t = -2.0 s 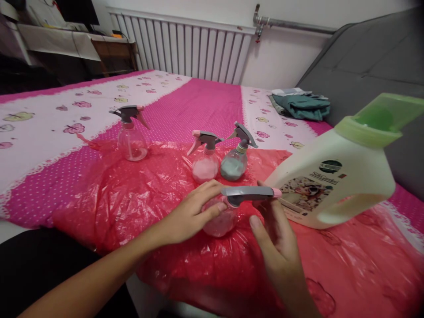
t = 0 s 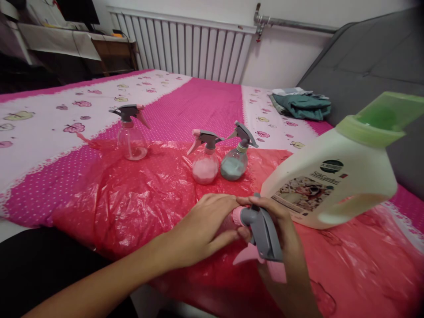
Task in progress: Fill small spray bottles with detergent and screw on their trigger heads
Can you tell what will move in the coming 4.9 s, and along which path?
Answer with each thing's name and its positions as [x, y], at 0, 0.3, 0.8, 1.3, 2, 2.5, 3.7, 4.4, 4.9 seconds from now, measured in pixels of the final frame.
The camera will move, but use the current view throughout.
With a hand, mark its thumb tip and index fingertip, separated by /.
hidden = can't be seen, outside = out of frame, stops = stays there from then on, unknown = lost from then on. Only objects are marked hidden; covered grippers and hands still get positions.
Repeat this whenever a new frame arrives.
clear pink spray bottle with grey trigger head: [244, 220] [245, 222] [247, 223] [249, 219] [242, 218] [240, 216] [238, 213] [238, 209] [237, 209]
left hand: [246, 232]/[251, 209] [254, 247]/[248, 188] [250, 241]/[249, 202] [250, 238]/[252, 205] [249, 234]/[253, 204] [240, 248]/[252, 204] [240, 224]/[249, 194] [242, 225]/[248, 203] [241, 223]/[243, 197]

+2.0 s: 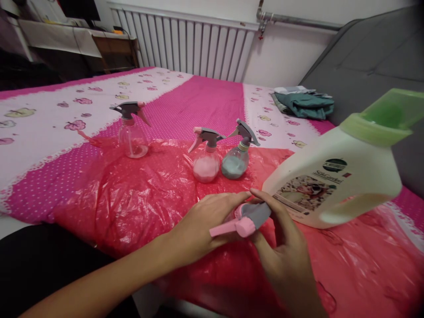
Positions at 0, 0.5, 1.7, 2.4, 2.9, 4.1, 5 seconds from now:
clear pink spray bottle with grey trigger head: [242, 216] [241, 215] [239, 212] [239, 207] stops
left hand: [250, 232]/[254, 202] [241, 247]/[254, 202] [241, 222]/[250, 192] [243, 223]/[249, 202] [242, 221]/[244, 196] [234, 211]/[242, 206] [234, 211]/[242, 205]
right hand: [250, 218]/[252, 194] [246, 214]/[252, 192] [252, 216]/[256, 190] [265, 213]/[260, 203] [266, 217]/[264, 217] stops

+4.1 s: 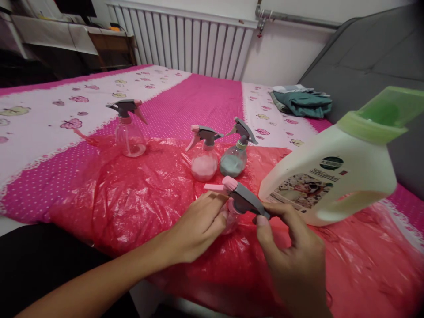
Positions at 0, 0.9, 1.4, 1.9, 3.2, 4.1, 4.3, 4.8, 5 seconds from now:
clear pink spray bottle with grey trigger head: [235, 208] [234, 207] [238, 204] [238, 208] [251, 217] [239, 202] stops
left hand: [231, 210]/[239, 205] [231, 209]/[239, 204] [237, 216]/[240, 195] [243, 231]/[242, 197] [249, 243]/[256, 209] [242, 226]/[246, 193] [240, 224]/[244, 189] [238, 220]/[241, 184] [240, 222]/[245, 186]
right hand: [264, 216]/[260, 214] [262, 215]/[259, 213] [265, 215]/[264, 215] [264, 216]/[262, 218] [253, 225]/[275, 179] [264, 206]/[269, 192] [267, 206]/[275, 200] [240, 220]/[254, 210] [236, 223]/[259, 191]

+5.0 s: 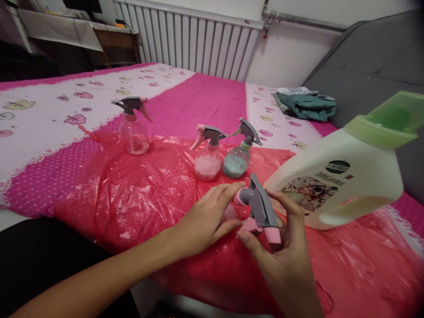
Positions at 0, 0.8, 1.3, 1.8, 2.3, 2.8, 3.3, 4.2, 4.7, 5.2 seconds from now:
clear pink spray bottle with grey trigger head: [242, 201] [242, 205] [248, 212] [250, 210] stops
left hand: [244, 222]/[249, 186] [247, 227]/[250, 193] [248, 232]/[254, 195] [255, 239]/[256, 201] [252, 237]/[255, 198] [255, 238]/[257, 204] [254, 236]/[254, 201] [254, 240]/[254, 198] stops
right hand: [241, 223]/[265, 191] [248, 225]/[255, 186] [267, 217]/[260, 202] [259, 211]/[266, 218] [262, 209]/[263, 214] [256, 211]/[269, 188] [253, 214]/[257, 202] [258, 211]/[258, 201] [253, 213]/[257, 203] [249, 212]/[258, 202]

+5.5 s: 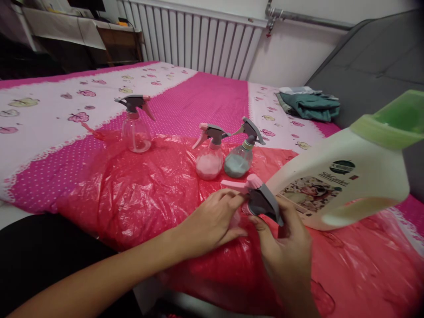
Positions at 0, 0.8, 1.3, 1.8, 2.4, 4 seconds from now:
left hand: [255, 236]/[255, 197] [254, 235]/[257, 199] [250, 234]/[256, 194] [254, 238]/[255, 198] [254, 234]/[257, 187] [246, 226]/[253, 190]
right hand: [256, 212]/[258, 201] [247, 210]/[259, 202] [249, 210]/[256, 201] [251, 207]/[258, 209] [247, 211]/[252, 195] [243, 206]/[261, 227]

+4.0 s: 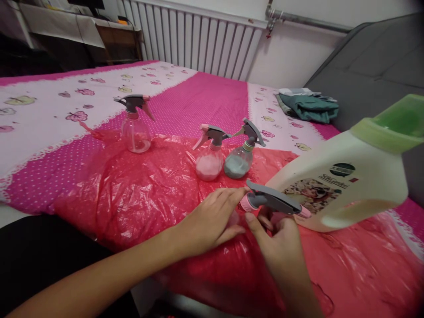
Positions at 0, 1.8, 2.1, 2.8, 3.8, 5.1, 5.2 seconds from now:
clear pink spray bottle with grey trigger head: [248, 204] [256, 210] [253, 210] [250, 207] [250, 209] [257, 213] [257, 212]
left hand: [246, 228]/[253, 193] [252, 232]/[260, 195] [253, 231]/[261, 198] [253, 238]/[254, 204] [256, 239]/[255, 202] [257, 249]/[260, 203] [255, 247]/[261, 203]
right hand: [243, 209]/[260, 230] [248, 215]/[247, 206] [247, 211]/[246, 205] [239, 206]/[246, 204] [246, 209]/[253, 199] [252, 216]/[254, 205] [253, 215]/[254, 204]

